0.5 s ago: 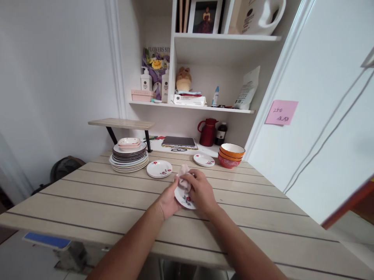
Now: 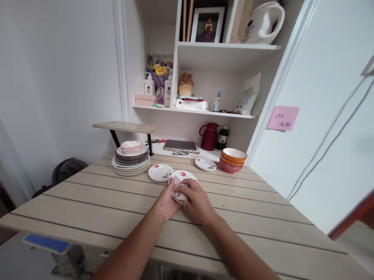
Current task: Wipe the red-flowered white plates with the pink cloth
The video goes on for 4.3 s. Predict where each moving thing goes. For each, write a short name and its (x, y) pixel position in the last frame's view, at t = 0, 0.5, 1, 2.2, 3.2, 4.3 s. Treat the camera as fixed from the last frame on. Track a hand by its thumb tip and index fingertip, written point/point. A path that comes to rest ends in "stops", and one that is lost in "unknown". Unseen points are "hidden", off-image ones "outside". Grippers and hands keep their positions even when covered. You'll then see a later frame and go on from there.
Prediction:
white plate with red flowers: (183, 184) (176, 182) (183, 187) (187, 193) (175, 182) (188, 198)
pale pink cloth: (178, 191) (183, 188) (190, 184) (191, 183) (182, 189) (187, 183)
left hand: (175, 177)/(186, 178) (170, 176)/(181, 173) (174, 176)/(188, 176) (179, 178)/(192, 179) (168, 174)/(179, 172) (182, 180)/(193, 181)
right hand: (188, 197)/(176, 191) (192, 196)/(180, 191) (198, 194)/(186, 186) (199, 191)/(187, 181) (190, 198)/(179, 191) (193, 191)/(182, 182)

